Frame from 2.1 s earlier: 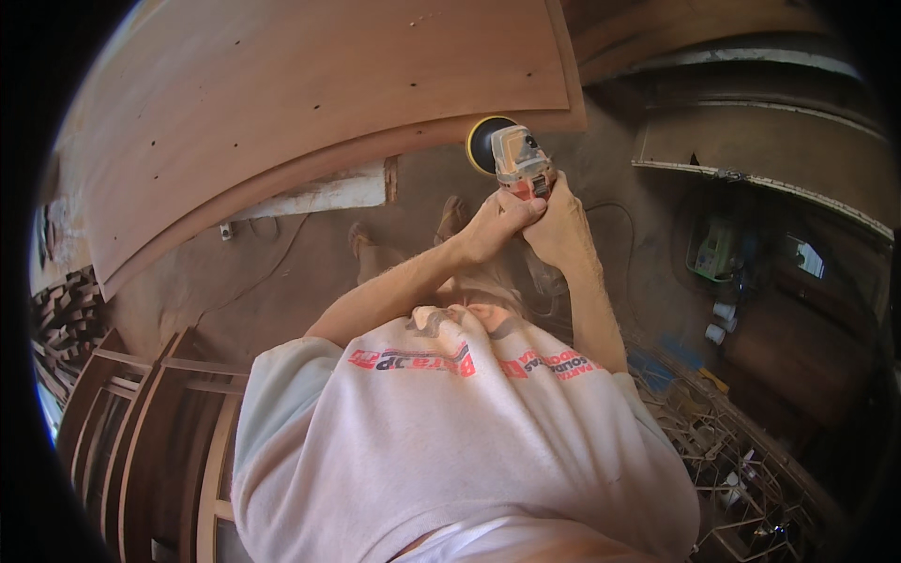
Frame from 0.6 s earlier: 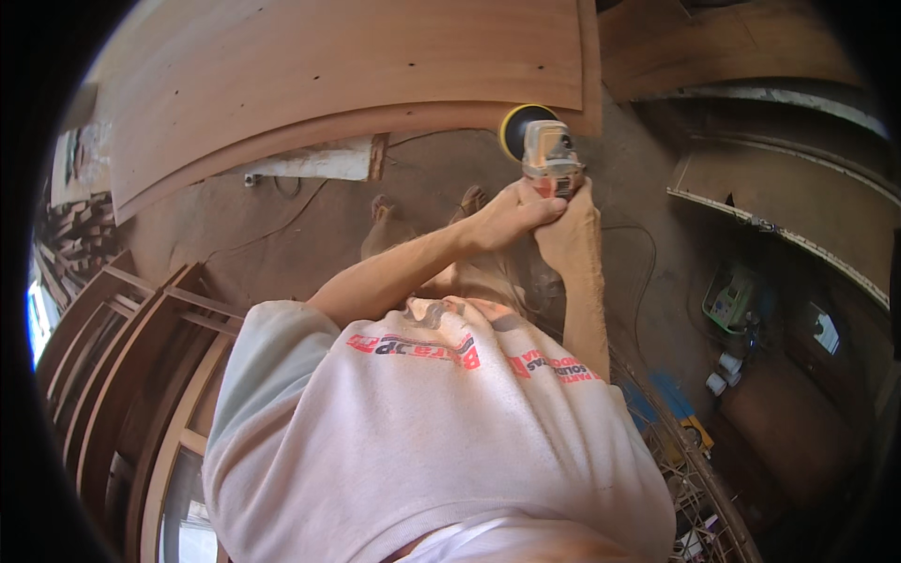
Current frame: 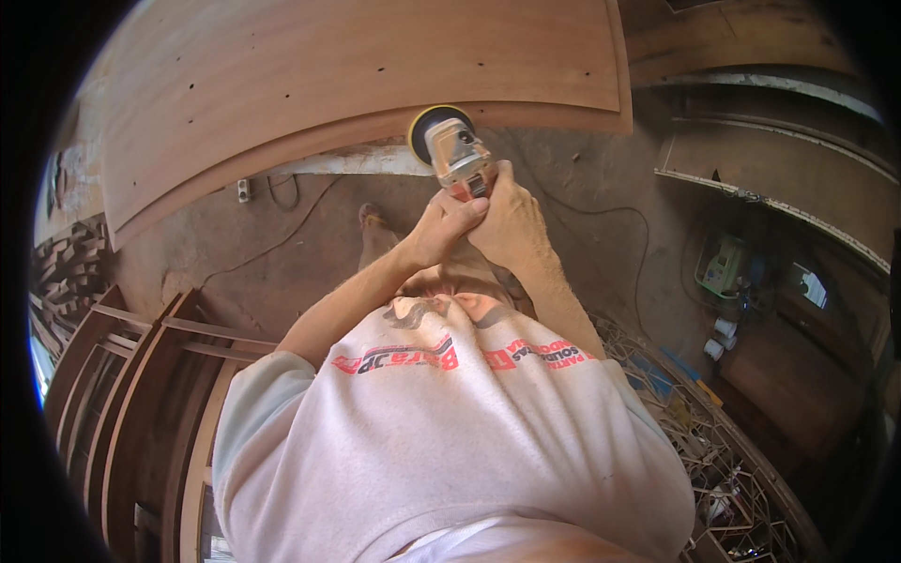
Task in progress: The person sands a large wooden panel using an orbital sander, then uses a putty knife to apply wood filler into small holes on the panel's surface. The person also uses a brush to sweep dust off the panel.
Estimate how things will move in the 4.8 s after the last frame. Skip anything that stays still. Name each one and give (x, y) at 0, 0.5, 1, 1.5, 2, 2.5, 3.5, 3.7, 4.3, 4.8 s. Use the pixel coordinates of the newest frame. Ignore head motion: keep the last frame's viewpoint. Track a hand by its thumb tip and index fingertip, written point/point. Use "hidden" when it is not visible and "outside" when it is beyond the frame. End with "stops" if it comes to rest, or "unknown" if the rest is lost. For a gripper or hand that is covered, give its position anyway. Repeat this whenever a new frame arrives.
red and grey disc sander: (460, 165) (623, 213) (633, 250) (624, 249) (375, 246) (436, 245) (418, 233) (318, 231) (546, 227) (445, 220)
left hand: (486, 203)/(503, 187) (590, 208)/(592, 167) (519, 116)/(560, 89) (496, 211)/(524, 175) (382, 306)/(399, 263) (434, 278)/(453, 273) (426, 273)/(448, 261) (341, 262)/(370, 250) (553, 264)/(565, 264) (458, 266)/(476, 261)
right hand: (462, 211)/(497, 181) (620, 196)/(624, 191) (649, 233)/(647, 228) (640, 233)/(640, 227) (357, 277)/(401, 247) (391, 263)/(445, 251) (393, 264)/(440, 244) (328, 270)/(360, 241) (521, 248)/(558, 239) (435, 260)/(479, 241)

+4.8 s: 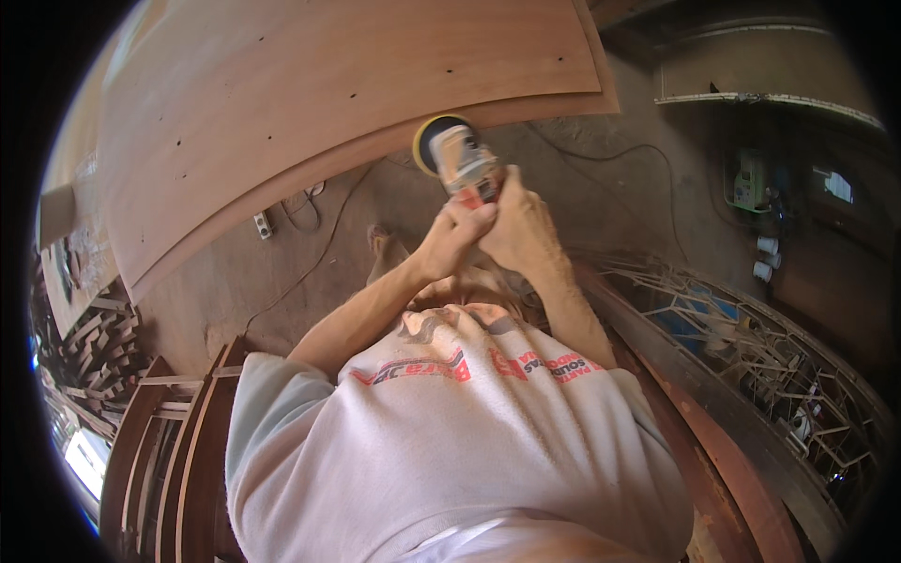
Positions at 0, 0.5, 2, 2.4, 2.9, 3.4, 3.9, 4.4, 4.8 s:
red and grey disc sander: (466, 169) (596, 151) outside (179, 94) outside (650, 137) (633, 206) (622, 261) (630, 228)
left hand: (493, 207)/(508, 202) (607, 181)/(609, 186) (179, 263)/(170, 273) (190, 263)/(173, 271) (216, 237)/(174, 236) (263, 210)/(266, 155) (262, 189)/(273, 136) (268, 186)/(272, 141) (256, 195)/(263, 146)
right hand: (467, 210)/(506, 183) (578, 171)/(602, 165) outside (161, 119)/(188, 78) outside (674, 114)/(665, 114) (676, 201)/(651, 174) (676, 274)/(636, 242) (673, 241)/(641, 213)

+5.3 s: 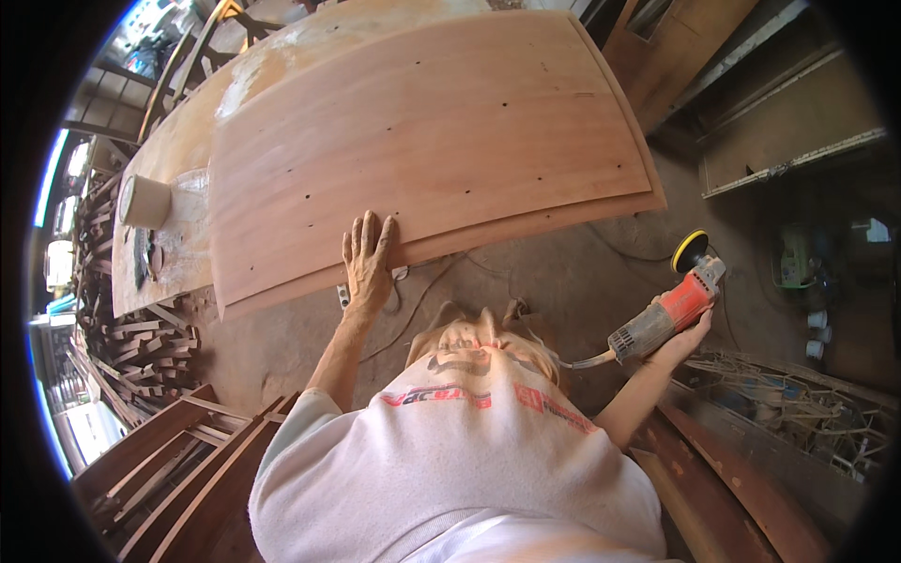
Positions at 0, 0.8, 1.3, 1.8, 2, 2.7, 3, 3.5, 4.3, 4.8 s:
red and grey disc sander: (680, 303) (660, 290) (514, 223) (277, 286) (202, 317) (182, 271) (182, 254) (185, 239) stops
left hand: (378, 261)/(389, 219) (388, 266)/(398, 222) (476, 301)/(481, 258) (318, 324)/(312, 310) (236, 338)/(233, 337) (198, 289)/(192, 296) (195, 276)/(186, 281) (199, 265)/(189, 263) (155, 266)/(149, 266) (162, 269)/(151, 252)
right hand: (712, 309)/(687, 287) (692, 298)/(669, 276) (521, 207)/(507, 191) (398, 234)/(404, 225) (445, 212)/(452, 213) (397, 202)/(421, 196) (385, 213)/(413, 205) (285, 250)/(307, 234) (257, 258)/(271, 248) (143, 271)/(165, 251)

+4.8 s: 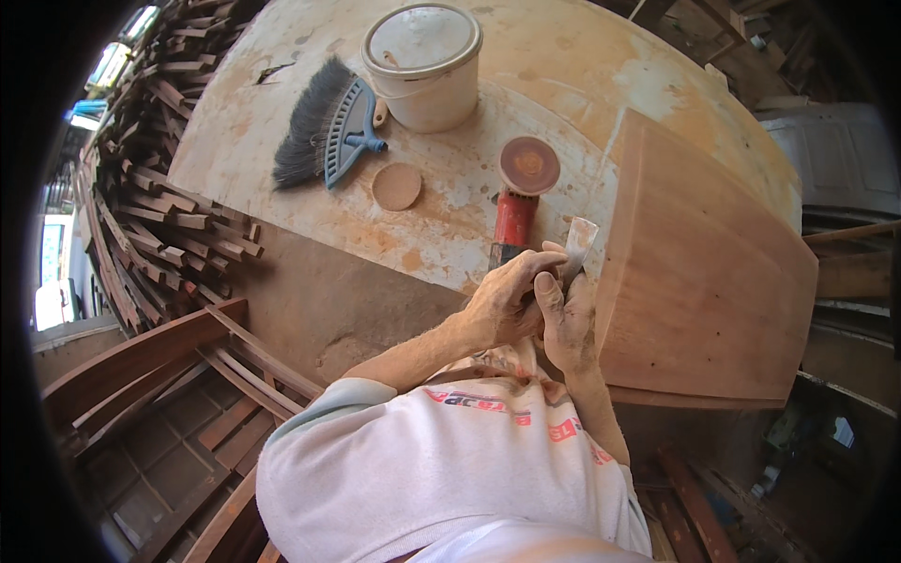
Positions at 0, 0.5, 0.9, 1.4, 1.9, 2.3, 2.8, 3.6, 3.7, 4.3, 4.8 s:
red and grey disc sander: (515, 214) (515, 214) (515, 214) (515, 214) (515, 214) (515, 214) (522, 222) (468, 205) (474, 203) (490, 201) (494, 203)
putty knife with wooden handle: (573, 253) (650, 335) (660, 378) (682, 425) (690, 403) (729, 351) (722, 342) (720, 350) (722, 350) (717, 344) (716, 341)
white plastic bucket of wood filler: (427, 76) (427, 76) (420, 69) (494, 83) (690, 144) (718, 228) (681, 224) stops
round white bucket lid: (421, 38) (421, 38) (412, 29) (504, 36) (725, 118) (756, 228) (721, 224) stops
left hand: (543, 280)/(553, 241) (362, 79)/(364, 71) (331, 15)/(335, 14) outside outside (742, 87)/(731, 97) (551, 196)/(512, 157) (494, 220)/(459, 190) (502, 224)/(465, 187) (511, 228)/(476, 181) (513, 228)/(472, 185)
right hand: (545, 281)/(549, 245) (639, 338)/(659, 326) (648, 379)/(664, 370) (665, 425)/(675, 422) (674, 401)/(675, 396) (715, 353)/(714, 355) (718, 343)/(719, 345) (714, 333)/(710, 349) (722, 336)/(713, 350) (718, 360)/(716, 341) (721, 355)/(717, 338)

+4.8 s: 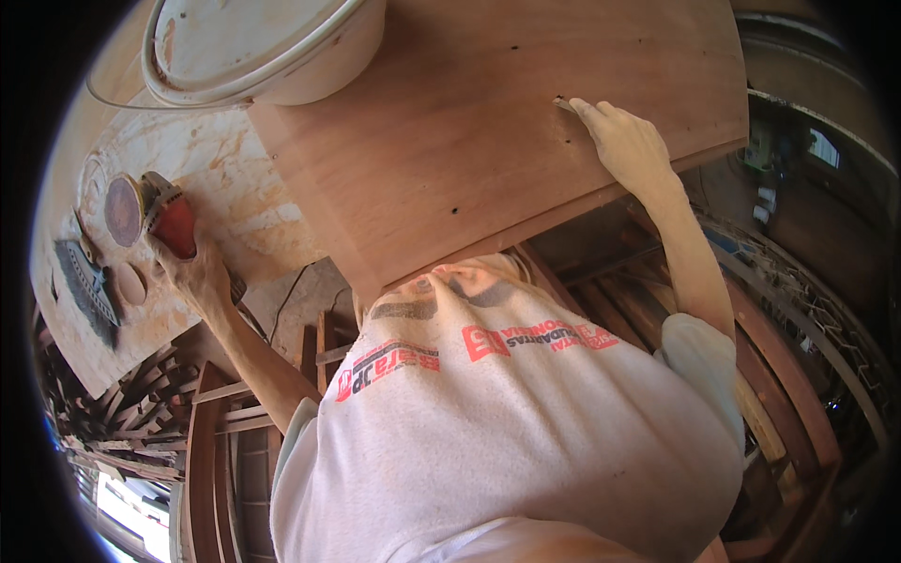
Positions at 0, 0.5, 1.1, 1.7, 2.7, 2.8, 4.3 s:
red and grey disc sander: (170, 225) (163, 222) (146, 215) (149, 220) (177, 236) stops
putty knife with wooden handle: (572, 108) (637, 182) (574, 235) (603, 178) (633, 68) (610, 79) (544, 163)
round white bucket lid: (242, 35) (242, 35) (242, 35) (242, 35) (242, 35) (242, 35) outside
left hand: (199, 223)/(147, 237) (197, 214)/(144, 228) (181, 216)/(129, 234) (183, 213)/(133, 230) (246, 272)/(199, 286) (292, 237)/(244, 236) (310, 21)/(273, 5)
right hand: (600, 121)/(579, 99) (646, 178)/(623, 184) (572, 234)/(563, 236) (606, 196)/(610, 175) (626, 96)/(617, 66) (616, 102)/(606, 72) (547, 179)/(543, 145)

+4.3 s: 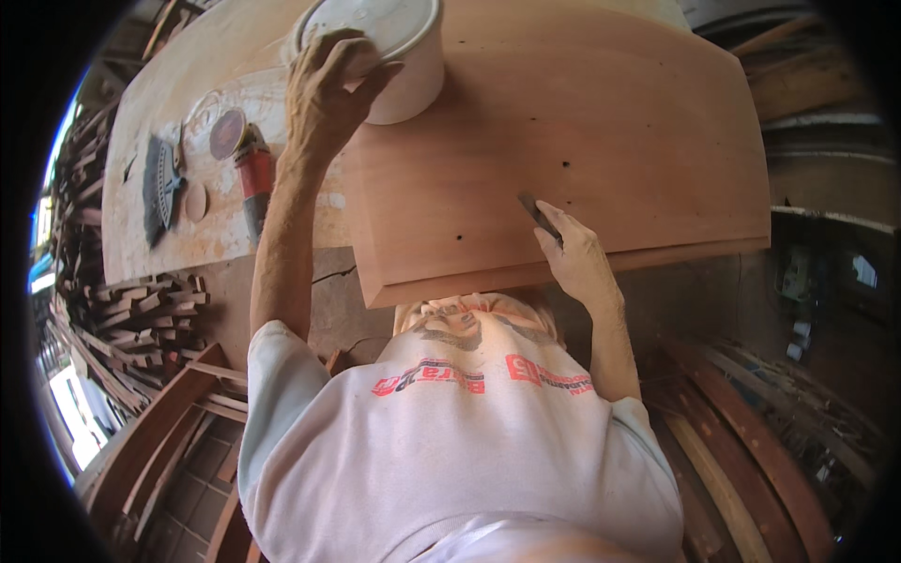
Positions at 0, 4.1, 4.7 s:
left hand: (388, 62)/(369, 44) (401, 61)/(375, 48) (345, 19)/(330, 17)
right hand: (541, 231)/(544, 204) (474, 275)/(480, 270) (565, 253)/(564, 222)

